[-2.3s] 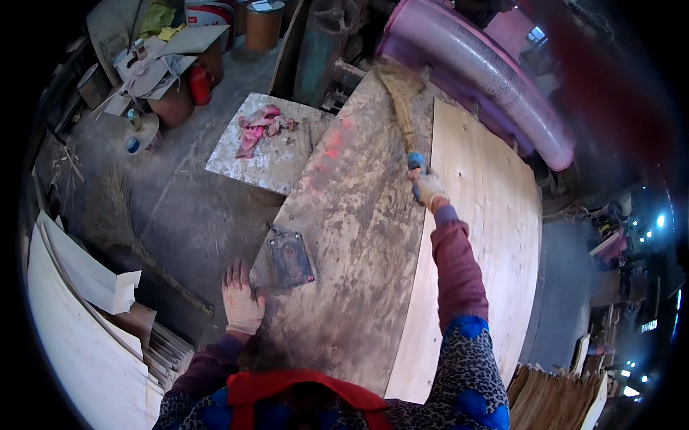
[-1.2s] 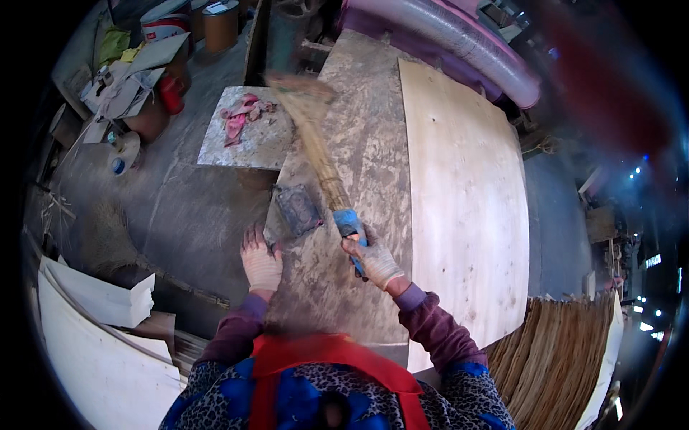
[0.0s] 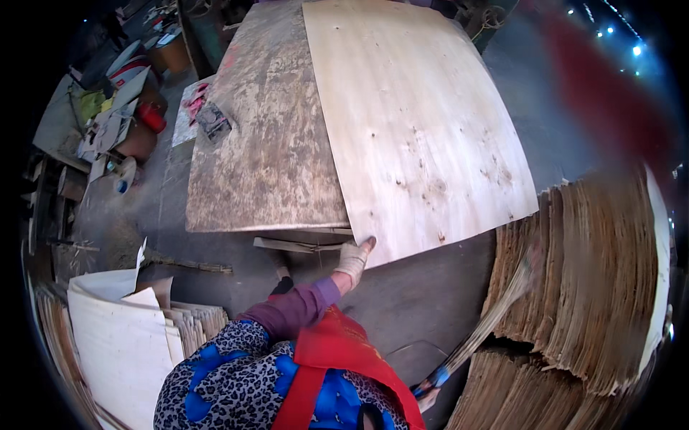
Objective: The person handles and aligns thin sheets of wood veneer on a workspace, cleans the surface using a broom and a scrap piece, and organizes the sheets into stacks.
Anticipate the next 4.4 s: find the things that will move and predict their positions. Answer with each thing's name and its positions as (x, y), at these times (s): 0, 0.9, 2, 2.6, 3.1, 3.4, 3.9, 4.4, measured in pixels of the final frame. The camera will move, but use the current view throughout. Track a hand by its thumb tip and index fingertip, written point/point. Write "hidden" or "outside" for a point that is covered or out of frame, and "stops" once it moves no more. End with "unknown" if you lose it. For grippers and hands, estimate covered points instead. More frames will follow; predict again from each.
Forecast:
straw hand broom with blue handle: (487, 320) (366, 252) hidden hidden hidden hidden hidden hidden
pale veneer sheet with small knots: (415, 129) (377, 138) (454, 126) stops
left hand: (372, 237)/(368, 244) (242, 196)/(232, 194) (602, 383)/(629, 367) unknown
right hand: (437, 377)/(428, 375) (368, 263)/(378, 261) (485, 424)/(483, 419) outside/(549, 429) unknown

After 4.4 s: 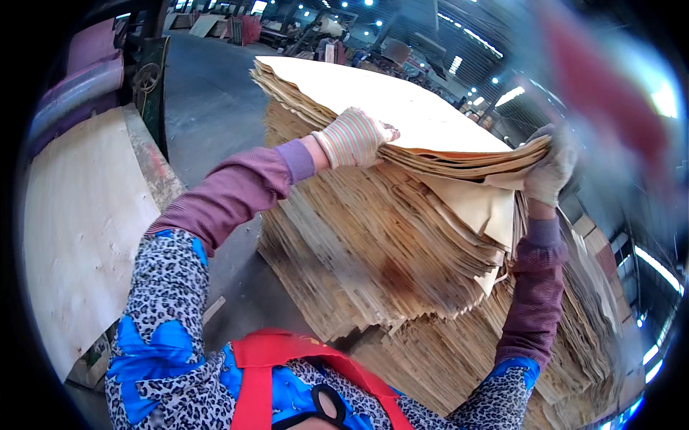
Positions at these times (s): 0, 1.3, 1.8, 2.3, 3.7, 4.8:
bundle of veneer sheets: (398, 113) (253, 109) (287, 113) (337, 125) (279, 131) (58, 231)
left hand: (378, 155)/(394, 134) (143, 140)/(179, 145) (185, 159)/(198, 167) (198, 207)/(209, 217) (196, 220)/(192, 216) outside
right hand: (567, 129)/(544, 130) (161, 134)/(168, 131) (174, 146)/(177, 145) (184, 177)/(182, 174) (397, 127)/(402, 122) (169, 186)/(171, 173)

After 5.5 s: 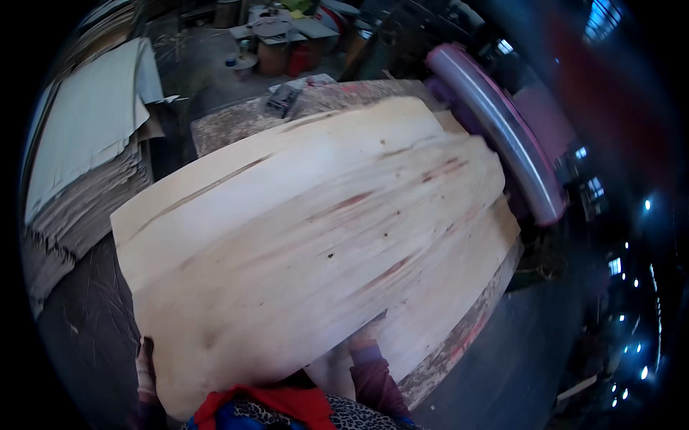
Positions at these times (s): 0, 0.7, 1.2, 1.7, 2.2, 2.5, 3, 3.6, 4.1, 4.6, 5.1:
bundle of veneer sheets: (312, 236) (325, 225) (296, 248) (277, 253) (298, 229) (290, 230) (307, 220) (313, 225) (350, 205) (354, 223) (356, 272)
left hand: (144, 336)/(151, 329) (159, 310)/(181, 304) (170, 298)/(188, 302) (156, 293)/(176, 293) (149, 295)/(179, 294) (149, 295)/(178, 297) (155, 306)/(188, 304) (180, 326)/(209, 323) (233, 269)/(259, 279) (251, 327)/(251, 306) (315, 366)/(288, 327)
right hand: (377, 322)/(388, 313) (365, 285)/(379, 277) (322, 326)/(354, 301) (320, 355)/(320, 349) (329, 307)/(318, 287) (309, 307)/(303, 291) (320, 307)/(314, 294) (320, 314)/(313, 302) (323, 314)/(319, 308) (322, 341)/(315, 330) (324, 427)/(312, 416)

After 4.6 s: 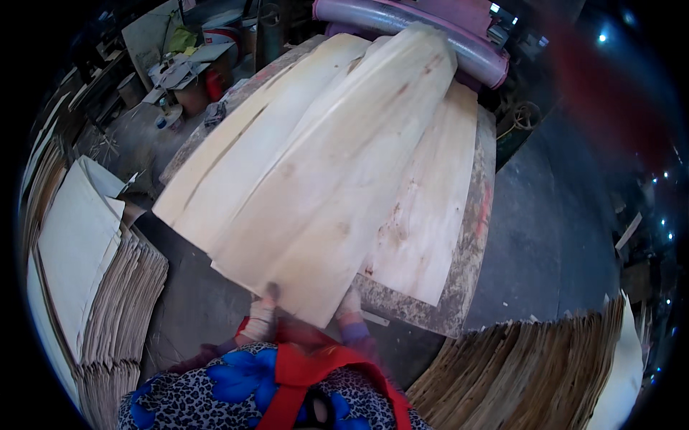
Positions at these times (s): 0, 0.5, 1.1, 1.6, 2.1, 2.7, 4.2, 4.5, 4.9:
bundle of veneer sheets: (323, 172) (343, 204) (330, 284) stops
veneer sheet with brown streaks: hidden (359, 190) (359, 208) (367, 134) (367, 104) hidden hidden hidden hidden
streaked veneer sheet with split edge: hidden hidden hidden (341, 239) (341, 239) (341, 239) (352, 172) (350, 181) (353, 177)
left hand: (275, 286)/(272, 276) (343, 289)/(302, 268) (266, 233)/(282, 232) (236, 119)/(273, 128) (319, 114)/(326, 117) (322, 181)/(331, 183) (297, 248)/(320, 254) (309, 289)/(318, 290) (288, 114)/(263, 105)
right hand: (352, 278)/(342, 273) (405, 359)/(389, 354) (446, 337)/(423, 314) (573, 248)/(559, 225) (489, 173)/(473, 182) (462, 358)/(465, 353) (479, 303)/(466, 292) (460, 304)/(451, 299) (462, 316)/(453, 310)

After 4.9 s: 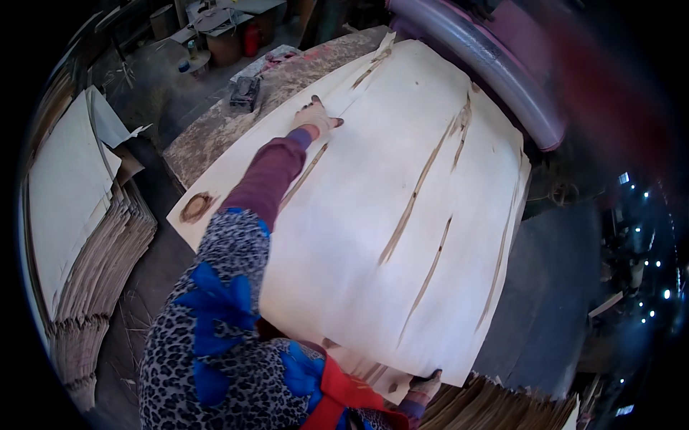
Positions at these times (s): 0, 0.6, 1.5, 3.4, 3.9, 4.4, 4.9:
streaked veneer sheet with split edge: (382, 204) (395, 191) (377, 190) (577, 373) (488, 205) (416, 278) (353, 259)
left hand: (340, 123)/(313, 100) (336, 110)/(319, 98) (281, 172)/(284, 167) unknown
right hand: (441, 372)/(434, 362) (405, 287)/(426, 273) (328, 265)/(348, 227) unknown

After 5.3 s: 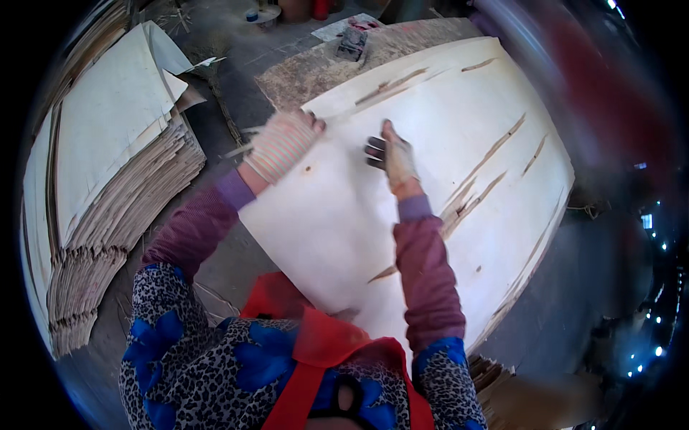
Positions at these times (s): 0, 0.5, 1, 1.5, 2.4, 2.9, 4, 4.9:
streaked veneer sheet with split edge: (431, 183) (418, 158) (419, 148) (411, 158) (409, 263) (431, 218) (429, 205) (423, 201)
left hand: (315, 134)/(313, 126) (375, 95)/(356, 76) (387, 76)/(385, 82) (358, 90)/(362, 93) (258, 140)/(249, 136) (247, 148)/(244, 142) (268, 142)/(267, 128) (352, 113)/(342, 107)
right hand: (387, 123)/(377, 132) (346, 119)/(343, 116) (342, 115)/(338, 113) (344, 118)/(341, 116) (414, 381)/(414, 378) (423, 389)/(416, 381) (409, 407)/(407, 398) (342, 343)/(362, 345)

